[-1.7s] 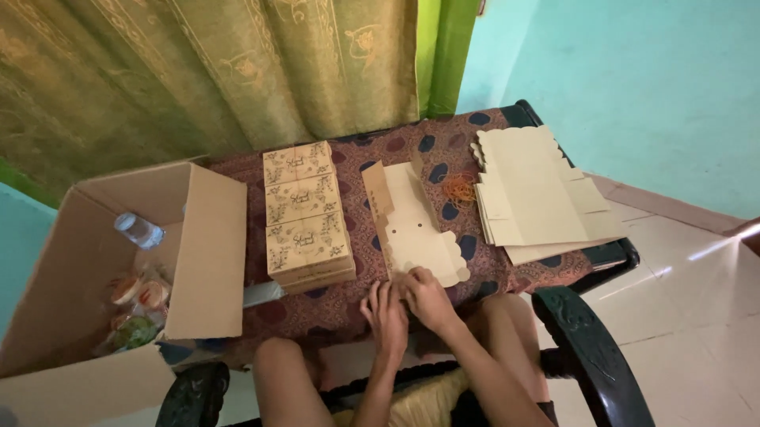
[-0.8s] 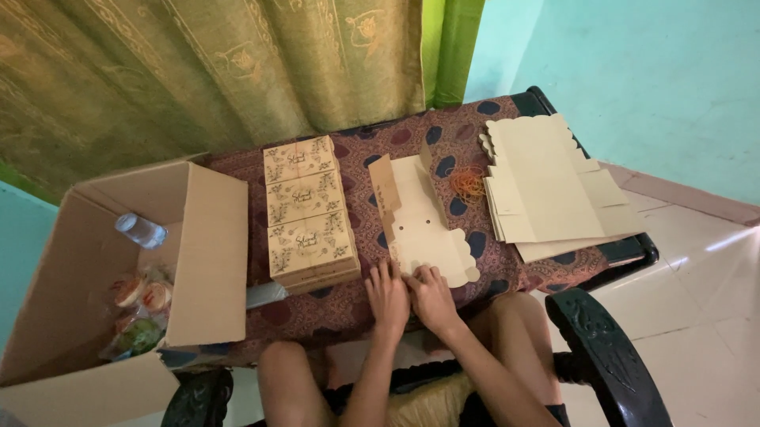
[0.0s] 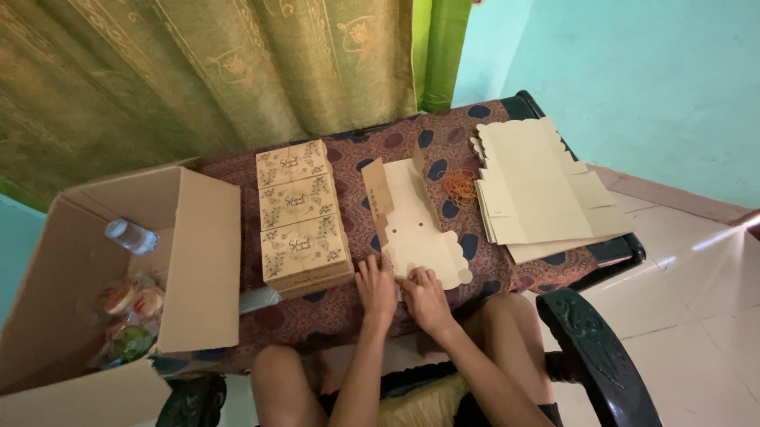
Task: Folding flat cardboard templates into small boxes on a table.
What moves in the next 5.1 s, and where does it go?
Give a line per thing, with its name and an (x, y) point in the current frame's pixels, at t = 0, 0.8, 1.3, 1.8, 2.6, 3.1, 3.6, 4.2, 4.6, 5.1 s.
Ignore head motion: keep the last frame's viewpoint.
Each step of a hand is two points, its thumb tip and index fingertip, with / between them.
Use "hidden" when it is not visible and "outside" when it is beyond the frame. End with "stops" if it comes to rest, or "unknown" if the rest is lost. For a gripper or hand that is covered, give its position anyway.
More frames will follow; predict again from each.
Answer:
left hand: (394, 281)/(383, 255) (389, 312)/(375, 293) (399, 324)/(396, 301) (400, 312)/(392, 290) (442, 280)/(438, 266) (445, 282)/(445, 259) stops
right hand: (406, 291)/(399, 284) (403, 291)/(395, 279) (407, 292)/(396, 279) (402, 294)/(395, 279) (462, 258)/(465, 250) (458, 261)/(450, 254) (453, 273)/(448, 263) (449, 265)/(439, 243) (442, 256)/(435, 238) (461, 275)/(457, 268)

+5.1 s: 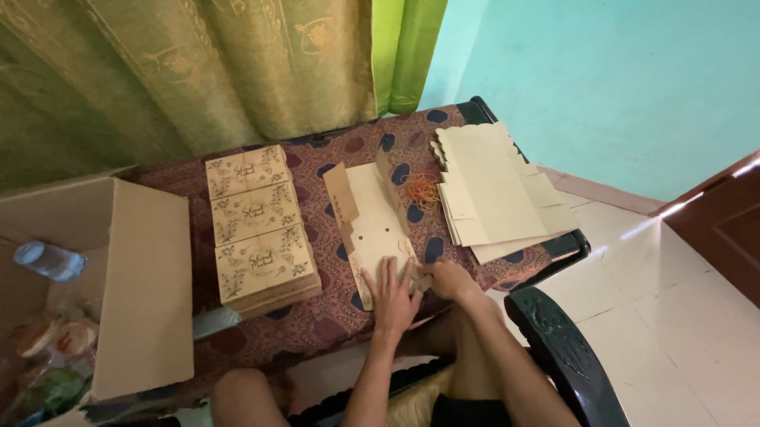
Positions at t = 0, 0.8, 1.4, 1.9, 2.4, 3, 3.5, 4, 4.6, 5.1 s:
left hand: (418, 289)/(411, 264) (417, 286)/(411, 264) (418, 288)/(410, 264) (419, 290)/(411, 264) (408, 298)/(402, 278) (371, 312)/(366, 300) (368, 298)/(366, 299) (368, 300)/(370, 300) (364, 287)/(369, 287) (375, 288)/(364, 285)
right hand: (431, 279)/(426, 272) (434, 276)/(430, 270) (431, 284)/(439, 288) (436, 289)/(440, 291) (428, 292)/(424, 284) (423, 282)/(422, 284) (422, 285)/(418, 282) (421, 282)/(419, 282) (418, 273)/(419, 267) (415, 273)/(419, 271)

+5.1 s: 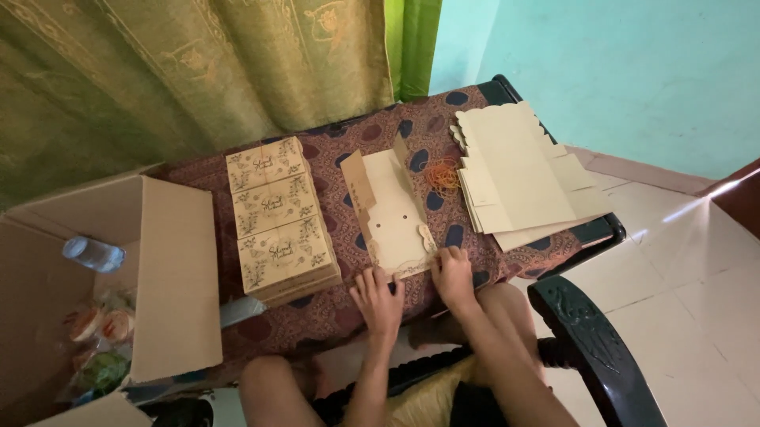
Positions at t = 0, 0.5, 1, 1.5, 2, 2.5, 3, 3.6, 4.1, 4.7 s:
kraft cardboard box template: (388, 213) (387, 212) (389, 214) (390, 215) (391, 216) (427, 221) (385, 225) (388, 238) stops
left hand: (393, 277)/(382, 275) (409, 278)/(382, 274) (388, 280)/(384, 276) (376, 286)/(372, 273) (389, 287)/(389, 286) (452, 259)/(455, 255) (459, 209)/(434, 172) (363, 306)/(347, 289) (393, 302)/(371, 270) (407, 310)/(390, 272)
right hand: (434, 261)/(438, 259) (428, 272)/(436, 258) (441, 261)/(436, 257) (442, 261)/(445, 245) (457, 267)/(463, 246) (421, 273)/(424, 255) (446, 257)/(445, 238) (429, 246)/(433, 232) (420, 272)/(422, 259) (418, 295)/(416, 267)

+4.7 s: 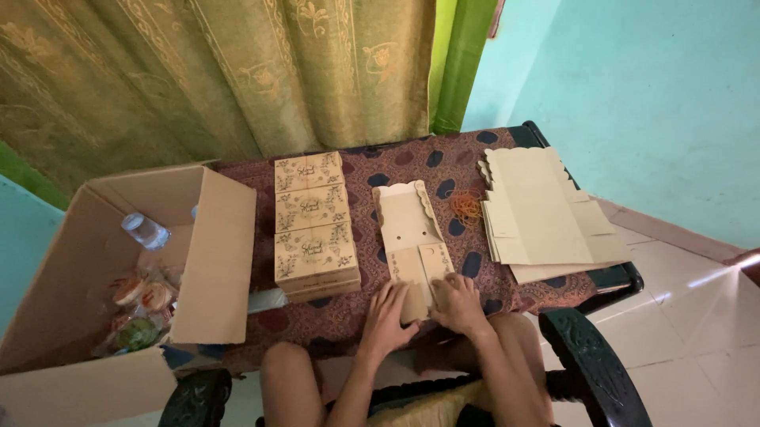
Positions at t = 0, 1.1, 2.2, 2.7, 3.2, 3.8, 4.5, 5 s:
left hand: (419, 322)/(408, 283) (412, 322)/(404, 290) (393, 296)/(386, 280) (385, 290)/(386, 291) (382, 286)/(384, 290) (385, 287)/(385, 297) (386, 286)/(387, 286) (404, 291)/(388, 286)
right hand: (431, 310)/(432, 284) (453, 323)/(436, 281) (455, 289)/(446, 275) (447, 293)/(431, 275) (447, 292)/(447, 278) (446, 279)/(448, 281) (444, 277)/(445, 275) (429, 292)/(442, 278)

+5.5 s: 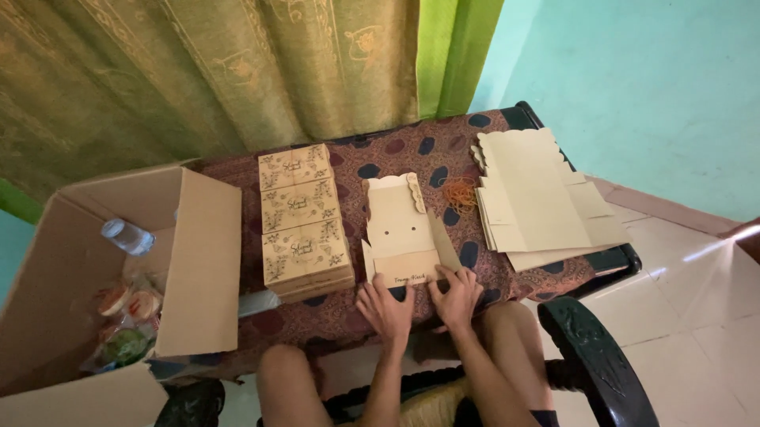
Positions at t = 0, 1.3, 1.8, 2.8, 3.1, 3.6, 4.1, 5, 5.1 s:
left hand: (410, 286)/(381, 278) (395, 283)/(377, 281) (407, 280)/(377, 281) (385, 290)/(372, 272) (386, 292)/(370, 271) (382, 291)/(368, 275) (376, 279)/(377, 277) stops
right hand: (430, 282)/(438, 270) (423, 279)/(440, 267) (415, 282)/(440, 268) (406, 280)/(395, 239) (404, 281)/(395, 238) (398, 271)/(412, 268) (396, 275)/(404, 284) (387, 273)/(382, 276) (386, 273)/(381, 275)

